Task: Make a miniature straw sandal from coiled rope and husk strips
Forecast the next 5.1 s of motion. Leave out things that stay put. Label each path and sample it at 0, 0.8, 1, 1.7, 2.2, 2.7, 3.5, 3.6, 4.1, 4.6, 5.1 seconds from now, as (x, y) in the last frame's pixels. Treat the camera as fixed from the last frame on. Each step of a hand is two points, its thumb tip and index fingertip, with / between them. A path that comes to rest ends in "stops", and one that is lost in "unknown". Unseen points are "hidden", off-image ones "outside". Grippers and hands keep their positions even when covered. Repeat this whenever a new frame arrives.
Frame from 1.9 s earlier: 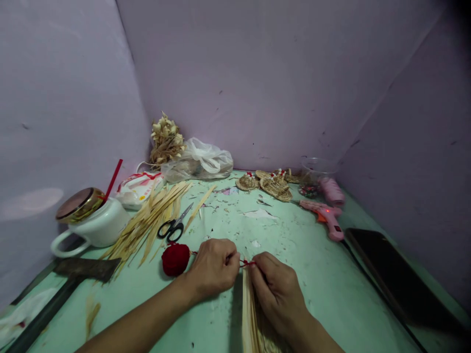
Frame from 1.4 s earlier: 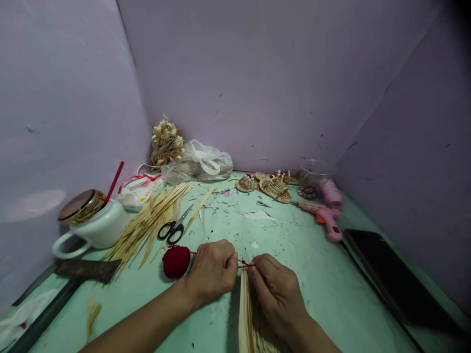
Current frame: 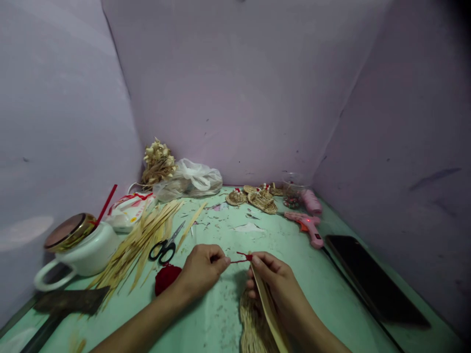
black-handled scissors: (167, 246) (170, 244) (168, 239) (139, 216) (214, 301) (228, 336) stops
small bundle of husk strips: (268, 308) (273, 304) (276, 307) (273, 306) (277, 307) (267, 317) (265, 319) (265, 320) (268, 321) (257, 320) (260, 318)
left hand: (230, 260)/(226, 271) (159, 257)/(165, 247) (156, 251)/(163, 240) (152, 209)/(148, 206) (242, 309)/(228, 305) (234, 291)/(241, 268) (240, 276)/(237, 281) (244, 274)/(237, 279) (242, 282)/(241, 270) (232, 279)/(238, 286) (228, 265)/(232, 267)
right hand: (252, 255)/(251, 263) (257, 254)/(256, 255) (259, 252)/(258, 255) (255, 253)/(255, 259) (259, 253)/(256, 251) (247, 267)/(253, 265) (250, 278)/(244, 274) (250, 279)/(242, 277) (249, 278)/(243, 277) (254, 291)/(240, 289) (250, 280)/(244, 283)

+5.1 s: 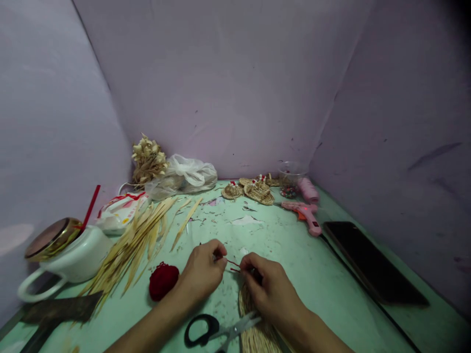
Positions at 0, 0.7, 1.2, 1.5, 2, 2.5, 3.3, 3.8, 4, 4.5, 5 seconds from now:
small bundle of husk strips: (258, 312) (268, 319) (273, 325) (277, 325) (274, 326) (276, 328) (282, 329) (281, 331) (281, 329) (284, 332) (287, 326)
left hand: (223, 260)/(228, 262) (229, 269)/(235, 275) (237, 267)/(243, 266) (238, 274)/(247, 274) (234, 271)/(237, 277) (238, 270)/(240, 278) (235, 269)/(239, 274) (238, 269)/(242, 275) (237, 272)/(243, 276) (236, 269)/(237, 275) (225, 266)/(228, 273)
right hand: (246, 274)/(241, 278) (244, 273)/(236, 275) (243, 270)/(239, 277) (246, 270)/(243, 274) (249, 276)/(242, 277) (250, 269)/(244, 275) (251, 273)/(244, 272) (251, 274)/(241, 275) (251, 273)/(240, 270) (256, 273)/(249, 274) (260, 273)/(256, 276)

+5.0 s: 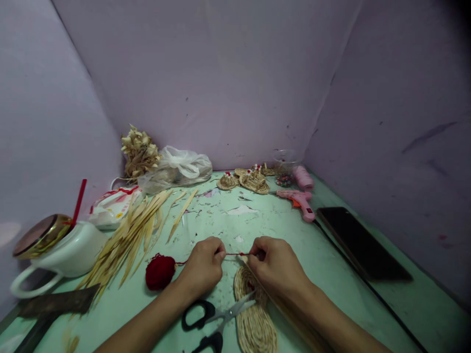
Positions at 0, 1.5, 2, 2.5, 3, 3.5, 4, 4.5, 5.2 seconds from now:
black-handled scissors: (221, 316) (221, 316) (221, 316) (221, 316) (221, 316) (227, 304) (221, 264) (231, 279) (237, 270)
small bundle of husk strips: (280, 307) (271, 305) (271, 303) (270, 297) (283, 296) (288, 295) (286, 294) (285, 293) (261, 299)
left hand: (220, 255)/(223, 261) (238, 252)/(237, 262) (233, 258)/(233, 264) (236, 250)/(233, 258) (221, 273)/(228, 256) (195, 351)/(219, 313) (231, 275)/(228, 259) (237, 295)/(242, 288) (243, 295)/(248, 297)
right hand: (255, 259)/(251, 263) (241, 253)/(238, 258) (242, 247)/(246, 257) (247, 235)/(241, 242) (247, 242)/(248, 239) (255, 234)/(254, 233) (254, 234)/(253, 233) (253, 234)/(253, 238) (243, 250)/(245, 257)

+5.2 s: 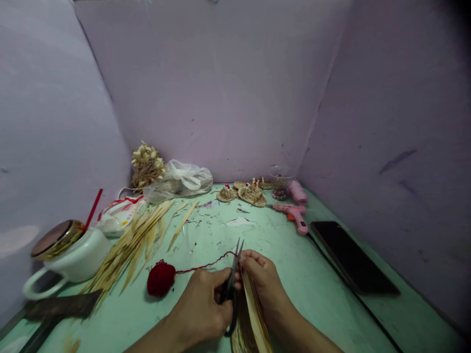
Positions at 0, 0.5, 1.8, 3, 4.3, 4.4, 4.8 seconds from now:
black-handled scissors: (233, 277) (230, 277) (216, 261) (222, 263) (216, 266) (220, 272) (235, 279)
small bundle of husk strips: (253, 305) (255, 306) (234, 325) (221, 323) (228, 265) (231, 262) (210, 268)
left hand: (237, 300)/(241, 302) (238, 294)/(240, 285) (227, 276)/(223, 255) (225, 278)/(225, 259) (229, 285)/(227, 260) (231, 291)/(232, 266) (234, 303)/(245, 297)
right hand: (238, 258)/(240, 265) (241, 252)/(242, 256) (228, 284)/(231, 281) (230, 277)/(231, 269) (243, 248)/(246, 252) (245, 246)/(248, 249) (248, 245)/(249, 249)

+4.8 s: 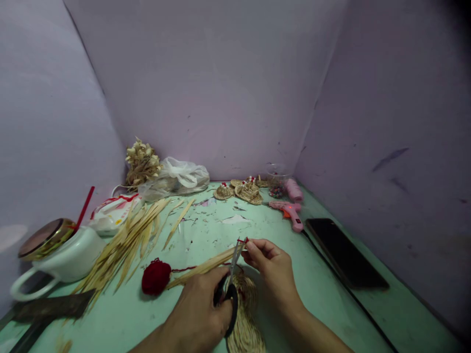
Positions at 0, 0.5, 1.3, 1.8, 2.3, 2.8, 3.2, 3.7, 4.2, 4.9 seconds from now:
red yarn ball: (156, 277) (156, 277) (156, 277) (156, 277) (163, 251) (134, 213) (121, 196) stops
black-handled scissors: (230, 277) (213, 258) (194, 238) (199, 233) (195, 238) stops
small bundle of husk strips: (206, 266) (203, 270) (271, 297) (276, 291) (272, 281) (261, 263) (266, 302) (253, 329) (250, 319) (239, 308)
right hand: (244, 242)/(245, 246) (239, 254)/(238, 257) (251, 238)/(250, 237) (251, 239)/(250, 237) (248, 240)/(249, 238) (245, 239)/(246, 239) (235, 258)/(237, 245) (228, 268)/(227, 258) (229, 265)/(231, 266) (228, 273)/(232, 273)

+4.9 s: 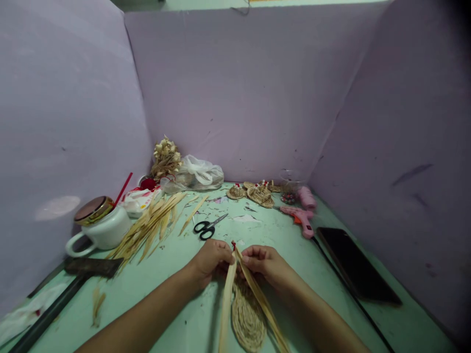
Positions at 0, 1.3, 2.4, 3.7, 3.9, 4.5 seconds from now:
small bundle of husk strips: (246, 290) (239, 307) (239, 310) (243, 314) (251, 313) (272, 317)
left hand: (235, 261)/(232, 258) (238, 273)/(240, 265) (238, 268)/(242, 257) (243, 262)/(237, 266) (242, 263)/(237, 268) (244, 265)/(234, 269)
right hand: (239, 258)/(242, 260) (248, 276)/(242, 264) (242, 256)/(245, 258) (238, 261)/(240, 261) (239, 265)/(238, 259) (241, 269)/(242, 261)

